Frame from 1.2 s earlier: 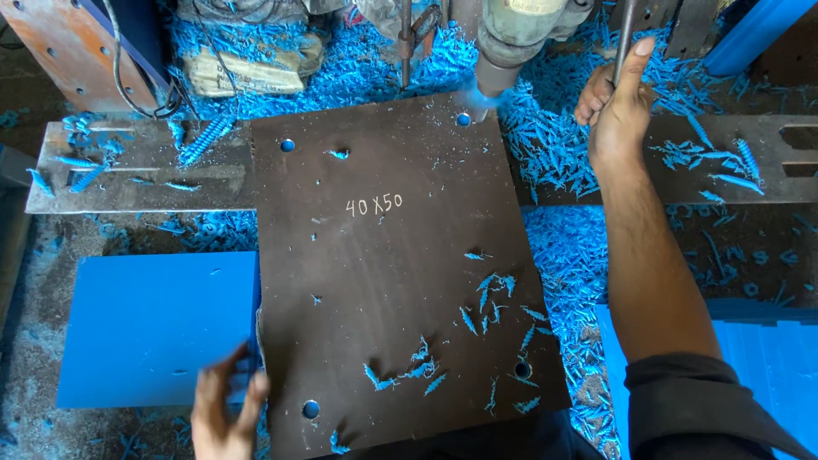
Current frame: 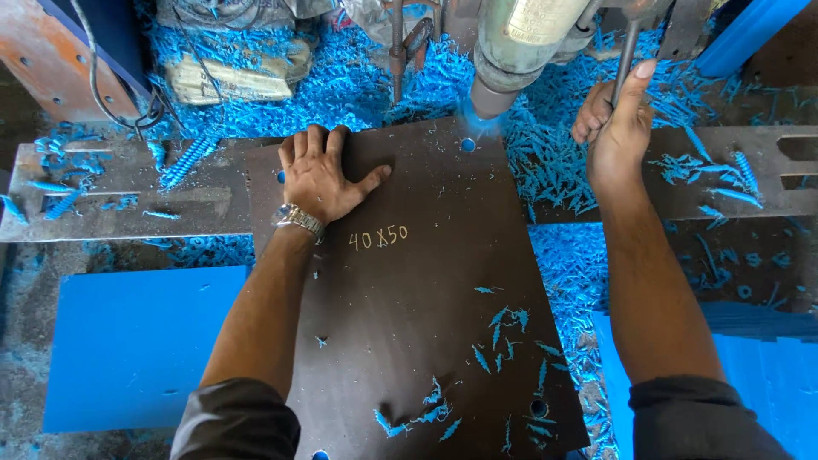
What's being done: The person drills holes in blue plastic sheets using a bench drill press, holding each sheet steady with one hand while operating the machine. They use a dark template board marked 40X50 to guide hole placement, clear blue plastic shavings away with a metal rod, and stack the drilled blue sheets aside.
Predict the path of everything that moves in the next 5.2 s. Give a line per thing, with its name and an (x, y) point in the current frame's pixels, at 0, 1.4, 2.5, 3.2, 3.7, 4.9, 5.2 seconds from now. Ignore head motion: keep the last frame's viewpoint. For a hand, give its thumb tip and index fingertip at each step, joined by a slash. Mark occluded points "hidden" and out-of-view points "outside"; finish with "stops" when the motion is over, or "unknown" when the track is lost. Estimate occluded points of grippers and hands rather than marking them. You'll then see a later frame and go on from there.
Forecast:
metal drill press feed lever: (626, 61) (625, 103) (607, 87) (608, 83) (606, 84) (603, 71) (603, 65)
right hand: (656, 71)/(615, 120) (604, 169)/(603, 161) (570, 147)/(576, 151) (566, 141)/(587, 138) (562, 130)/(587, 127) (558, 108)/(604, 94) (558, 100)/(603, 85)

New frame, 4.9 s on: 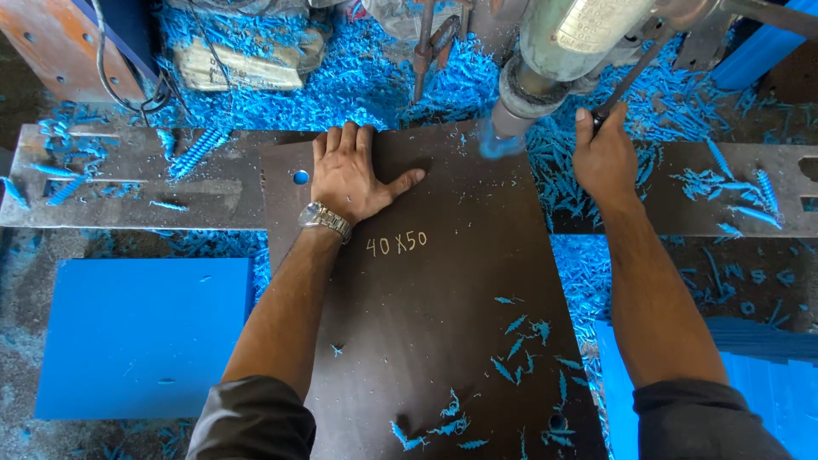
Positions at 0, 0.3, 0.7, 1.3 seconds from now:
right hand: (582, 113)/(629, 100) (583, 104)/(629, 91) (586, 97)/(635, 73) (582, 82)/(591, 55)

